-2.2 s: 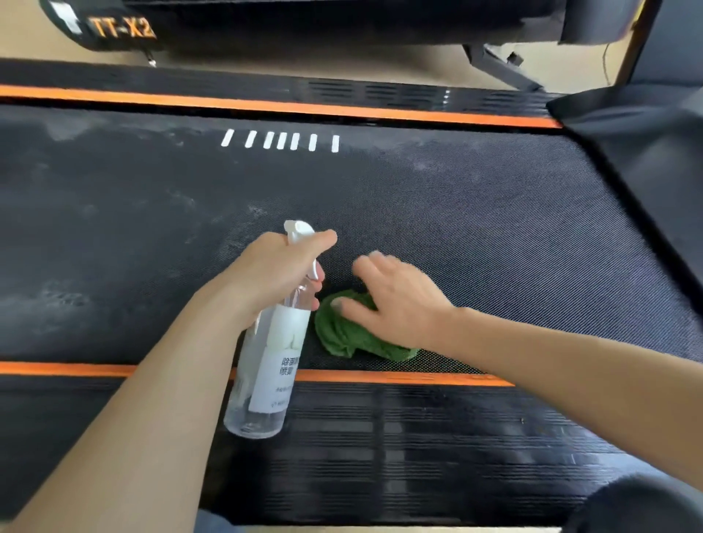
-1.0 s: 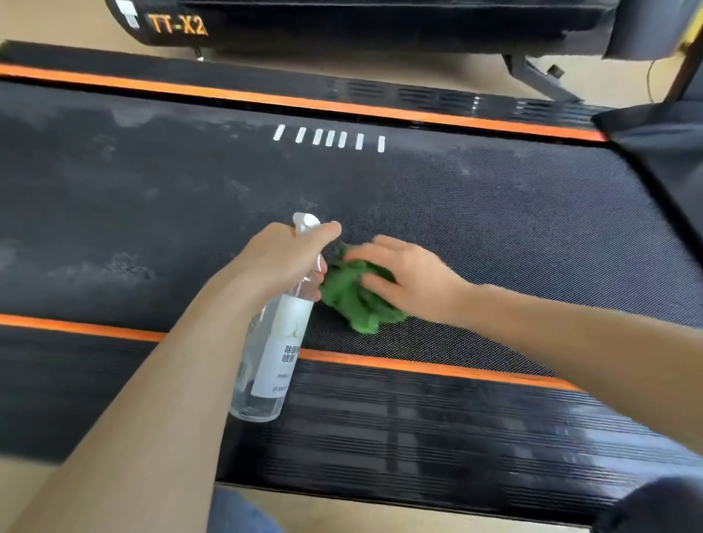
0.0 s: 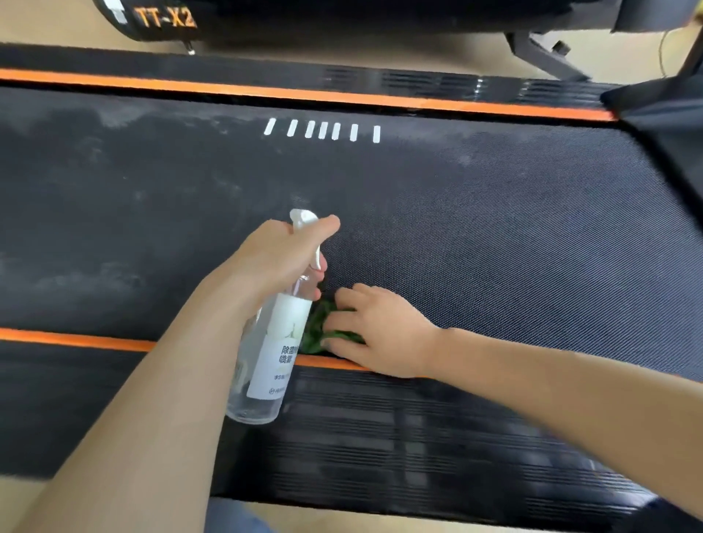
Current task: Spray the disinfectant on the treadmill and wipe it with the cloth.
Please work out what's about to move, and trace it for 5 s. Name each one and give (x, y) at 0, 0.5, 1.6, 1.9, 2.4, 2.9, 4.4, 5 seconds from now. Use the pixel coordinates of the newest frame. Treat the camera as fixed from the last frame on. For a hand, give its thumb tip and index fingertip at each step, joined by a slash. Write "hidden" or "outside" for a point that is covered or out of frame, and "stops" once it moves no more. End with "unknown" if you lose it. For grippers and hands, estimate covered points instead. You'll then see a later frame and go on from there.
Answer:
clear spray bottle with white nozzle: (279, 323) (326, 301) (321, 302) (325, 303) (314, 309) (272, 327) (239, 326) (223, 324)
green cloth: (330, 327) (409, 328) (465, 213) (392, 253) (461, 210) (400, 252) (318, 200) (277, 217)
left hand: (335, 223)/(324, 269) (390, 224)/(360, 249) (377, 216)/(365, 245) (384, 216)/(371, 248) (368, 215)/(356, 253) (320, 233)/(312, 265) (245, 219)/(252, 253) (223, 233)/(227, 251)
right hand: (324, 333)/(330, 331) (404, 331)/(408, 328) (466, 194)/(474, 195) (389, 236)/(400, 240) (468, 196)/(477, 206) (390, 231)/(401, 231) (318, 189)/(331, 196) (276, 191)/(289, 200)

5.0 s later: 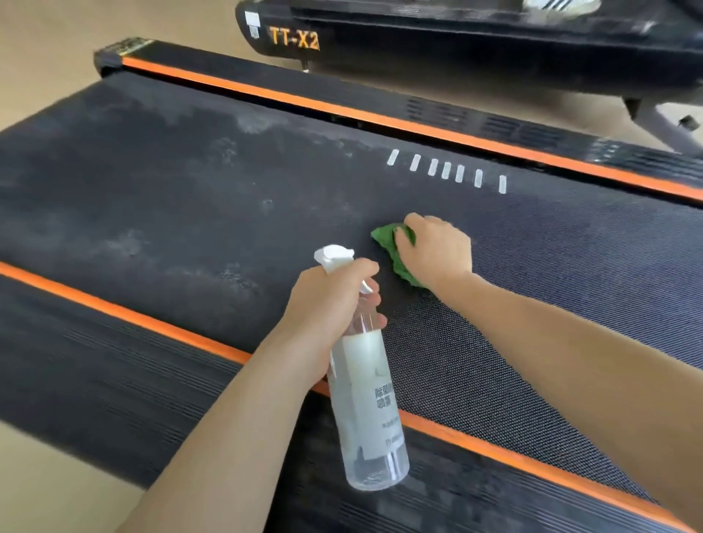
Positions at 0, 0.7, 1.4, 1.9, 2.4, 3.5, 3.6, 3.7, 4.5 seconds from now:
clear spray bottle with white nozzle: (360, 368) (327, 365) (334, 366) (359, 355) (357, 353) (300, 356) (289, 359) (276, 356) (279, 369)
green cloth: (400, 253) (423, 292) (417, 246) (427, 333) (447, 335) (480, 358) (479, 357) (473, 349) (389, 239)
left hand: (377, 270)/(377, 290) (348, 263)/(347, 284) (357, 262)/(359, 286) (386, 254)/(385, 281) (388, 254)/(385, 280) (327, 249)/(319, 276) (312, 252)/(302, 278) (298, 248)/(291, 276) (304, 256)/(304, 292)
right hand: (405, 227)/(414, 237) (415, 245)/(413, 222) (392, 237)/(405, 232) (386, 344)/(403, 339) (417, 326)/(438, 335) (445, 348)/(466, 356) (443, 345)/(466, 353) (437, 334)/(459, 343) (359, 226)/(372, 234)

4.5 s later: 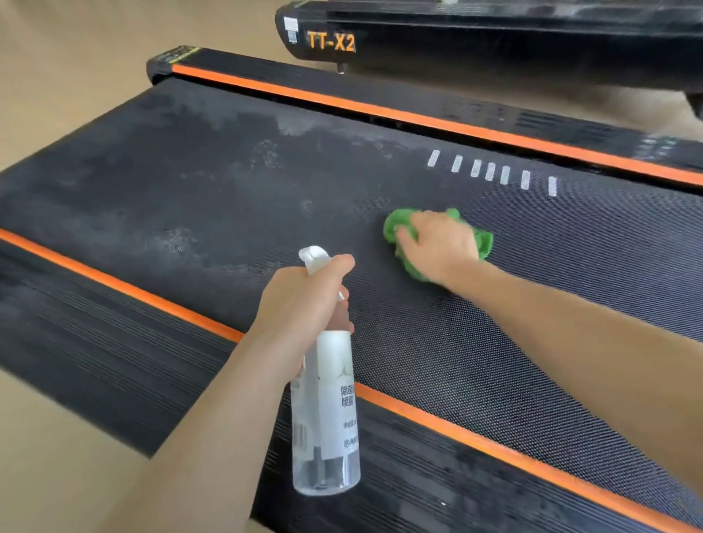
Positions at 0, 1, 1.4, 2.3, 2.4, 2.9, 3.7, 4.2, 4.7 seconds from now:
clear spray bottle with white nozzle: (323, 371) (345, 398) (311, 405) (319, 440) (319, 459) (363, 485) (346, 482) (292, 397) (300, 379)
green cloth: (433, 242) (445, 302) (489, 353) (535, 303) (537, 304) (537, 305) (562, 405) (367, 337) (487, 388)
left hand: (350, 258)/(349, 294) (395, 287)/(387, 319) (394, 309)/(375, 336) (421, 358)/(384, 377) (435, 378)/(392, 393) (473, 414)/(442, 422) (454, 387)/(414, 399) (359, 273)/(335, 309) (343, 292)/(340, 302)
right hand: (400, 228)/(413, 237) (415, 290)/(433, 293) (459, 344)/(482, 351) (501, 270)/(512, 272) (503, 271)/(514, 275) (504, 271)/(513, 276) (527, 380)/(548, 392) (310, 335)/(328, 329) (444, 395)/(460, 393)

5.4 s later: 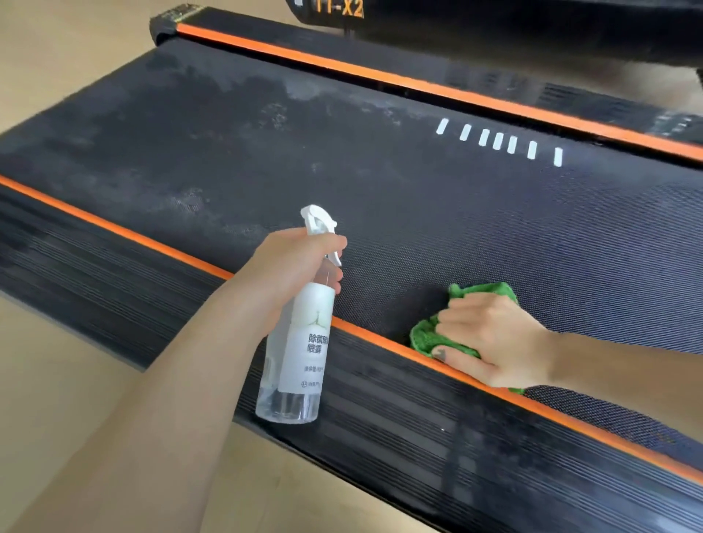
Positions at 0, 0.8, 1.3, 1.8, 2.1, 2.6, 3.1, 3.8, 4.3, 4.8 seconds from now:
clear spray bottle with white nozzle: (303, 319) (303, 313) (303, 315) (306, 316) (316, 319) (300, 318) (314, 319) (257, 316) (230, 329) (197, 331)
green cloth: (461, 327) (444, 313) (440, 324) (393, 292) (477, 340) (388, 287) (427, 314) (404, 300) (342, 287) (252, 221)
left hand: (343, 243)/(340, 256) (344, 235)/(341, 247) (342, 235)/(341, 249) (350, 235)/(348, 248) (361, 244)/(359, 256) (337, 237)/(333, 250) (356, 240)/(355, 252) (283, 232)/(281, 248) (253, 240)/(257, 268) (215, 240)/(218, 261)
right hand: (430, 336)/(453, 340) (429, 284)/(454, 296) (412, 330)/(437, 341) (337, 285)/(364, 300) (454, 345)/(477, 355) (346, 269)/(372, 285) (392, 296)/(419, 316) (387, 257)/(399, 287) (317, 288)/(350, 304) (213, 193)/(232, 213)

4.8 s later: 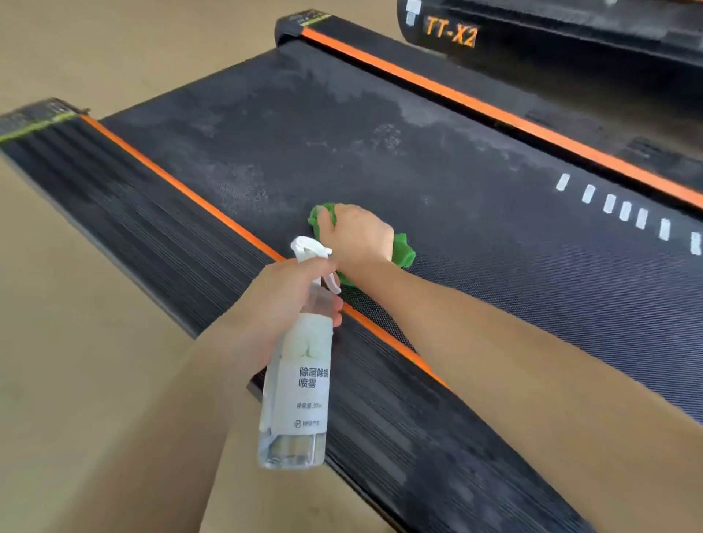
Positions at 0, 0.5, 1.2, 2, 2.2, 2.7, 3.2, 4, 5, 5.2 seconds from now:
clear spray bottle with white nozzle: (301, 356) (309, 352) (317, 358) (286, 334) (283, 323) (259, 316) (235, 301) (316, 288) (299, 332) (300, 330)
green cloth: (357, 244) (407, 304) (417, 287) (452, 319) (450, 315) (448, 317) (448, 316) (448, 316) (358, 250) (429, 324)
left hand: (336, 265)/(335, 287) (344, 262)/(345, 287) (362, 266)/(363, 290) (297, 249)/(299, 275) (286, 234)/(289, 256) (250, 226)/(250, 248) (200, 213)/(207, 235) (329, 203)/(327, 222) (302, 245)/(305, 264) (307, 246)/(312, 266)
right hand: (328, 209)/(338, 232) (372, 290)/(395, 298) (377, 266)/(398, 275) (420, 285)/(444, 309) (417, 284)/(440, 309) (416, 286)/(438, 310) (416, 286)/(437, 309) (416, 284)/(438, 309) (325, 227)/(347, 245) (392, 321)/(414, 333)

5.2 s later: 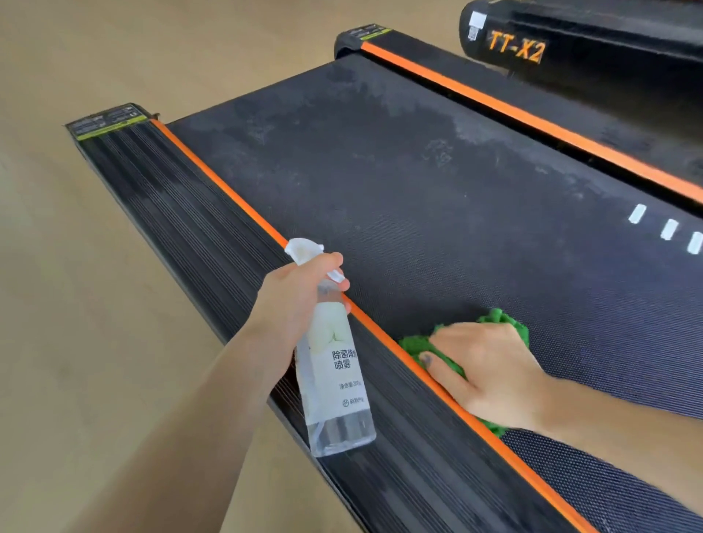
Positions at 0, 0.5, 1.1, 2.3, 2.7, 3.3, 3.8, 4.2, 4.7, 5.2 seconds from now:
clear spray bottle with white nozzle: (327, 348) (325, 358) (326, 352) (327, 350) (326, 353) (328, 355) (326, 354) (330, 354) (289, 292) (292, 287)
green cloth: (467, 359) (412, 271) (373, 253) (423, 310) (500, 380) (462, 348) (414, 249) (449, 291) (448, 331) (393, 264)
left hand: (343, 261)/(347, 283) (339, 265)/(344, 284) (331, 259)/(339, 281) (332, 261)/(343, 288) (333, 260)/(344, 285) (327, 264)/(340, 294) (339, 257)/(348, 281) (333, 260)/(345, 283) (296, 216)/(309, 238) (313, 215)/(318, 227)
right hand: (425, 351)/(449, 367) (382, 240)/(406, 261) (338, 216)/(358, 247) (392, 280)/(410, 301) (459, 374)/(483, 398) (423, 332)/(446, 356) (383, 220)/(398, 250) (413, 258)/(433, 280) (413, 309)/(437, 330) (369, 238)/(389, 264)

